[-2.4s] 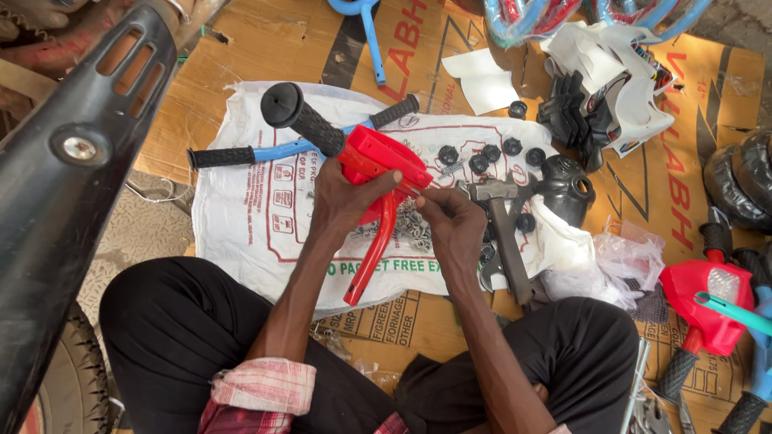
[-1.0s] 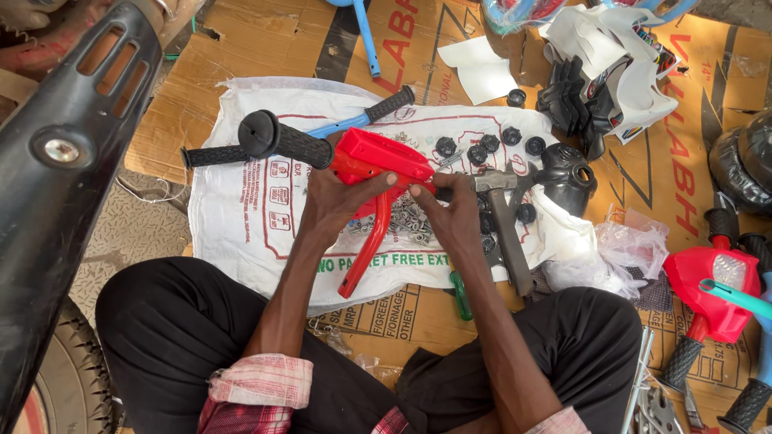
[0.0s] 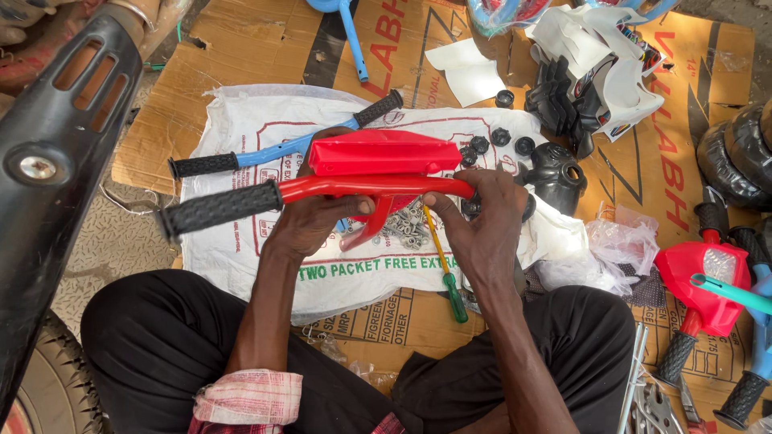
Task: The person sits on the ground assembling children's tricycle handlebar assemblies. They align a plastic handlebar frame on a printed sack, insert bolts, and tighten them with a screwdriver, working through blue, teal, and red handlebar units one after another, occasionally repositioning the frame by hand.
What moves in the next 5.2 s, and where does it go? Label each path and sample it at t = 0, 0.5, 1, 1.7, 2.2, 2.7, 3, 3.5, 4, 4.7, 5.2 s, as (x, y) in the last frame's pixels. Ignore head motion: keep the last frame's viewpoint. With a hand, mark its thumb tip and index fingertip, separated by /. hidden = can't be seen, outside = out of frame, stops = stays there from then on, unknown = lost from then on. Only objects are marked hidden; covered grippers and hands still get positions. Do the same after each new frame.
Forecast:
red handlebar with black grips and red plastic cover: (376, 182) (376, 176) (376, 179) (370, 174) (366, 179) (367, 182) (371, 181) (374, 173) (363, 165) (353, 135) (344, 137)
screwdriver with yellow shaft and green handle: (444, 263) (444, 263) (444, 263) (444, 263) (444, 263) (444, 263) (444, 263) (444, 263) (441, 261) (438, 259) (450, 288)
left hand: (373, 209)/(356, 144) (369, 197)/(365, 181) (366, 199)/(363, 181) (362, 189)/(359, 166) (354, 191)/(353, 158) (342, 199)/(341, 161) (362, 195)/(362, 161) (382, 187)/(377, 167) (377, 182)/(359, 148) (364, 150)/(350, 136) (358, 148)/(346, 139)
right hand: (423, 200)/(457, 180) (423, 195)/(457, 176) (421, 196)/(459, 175) (413, 196)/(458, 174) (409, 196)/(456, 171) (415, 201)/(463, 174) (414, 198)/(454, 171) (413, 194)/(434, 151) (396, 198)/(419, 165) (445, 284)/(454, 264) (475, 318)/(467, 312)

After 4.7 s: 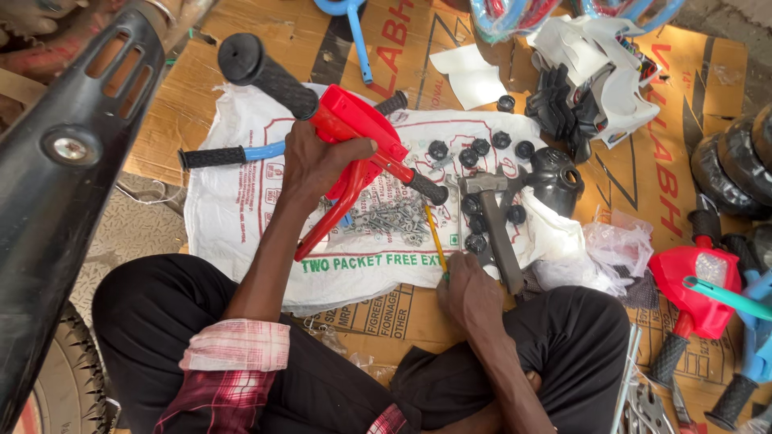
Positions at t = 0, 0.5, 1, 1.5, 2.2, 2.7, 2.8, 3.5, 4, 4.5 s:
red handlebar with black grips and red plastic cover: (359, 133) (351, 134) (357, 139) (357, 138) (367, 146) (365, 149) (365, 149) (362, 148) (359, 146) (354, 145)
screwdriver with yellow shaft and green handle: (440, 253) (452, 279) (443, 253) (439, 252) (451, 253) (453, 254) (449, 251) (451, 236) (456, 237) (460, 230)
left hand: (370, 147)/(357, 133) (364, 145)/(352, 136) (371, 154)/(362, 148) (373, 153)/(361, 149) (379, 165)/(364, 136) (378, 168)/(358, 135) (376, 166)/(358, 136) (372, 164)/(362, 144) stops
right hand: (444, 282)/(454, 263) (473, 315)/(465, 309) (463, 300)/(470, 272) (456, 295)/(464, 266) (475, 295)/(481, 273) (481, 288)/(480, 271) (477, 291)/(482, 268) (489, 282)/(493, 258) (489, 277)/(489, 254) (496, 256)/(493, 243)

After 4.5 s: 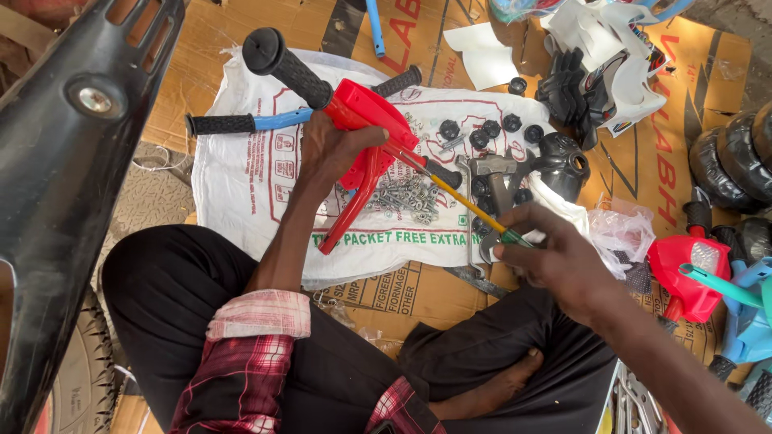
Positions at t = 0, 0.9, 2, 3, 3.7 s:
red handlebar with black grips and red plastic cover: (368, 119) (369, 119) (370, 117) (402, 135) (401, 125)
screwdriver with yellow shaft and green handle: (475, 210) (481, 192) (469, 260) (426, 254) (426, 254)
left hand: (383, 135)/(379, 121) (387, 129)/(378, 112) (386, 130)/(378, 112) (383, 153)/(380, 127) (354, 137)/(367, 102)
right hand: (506, 238)/(502, 225) (523, 218)/(514, 198) (485, 288)/(482, 269) (438, 169)/(478, 166) (441, 165)/(478, 153)

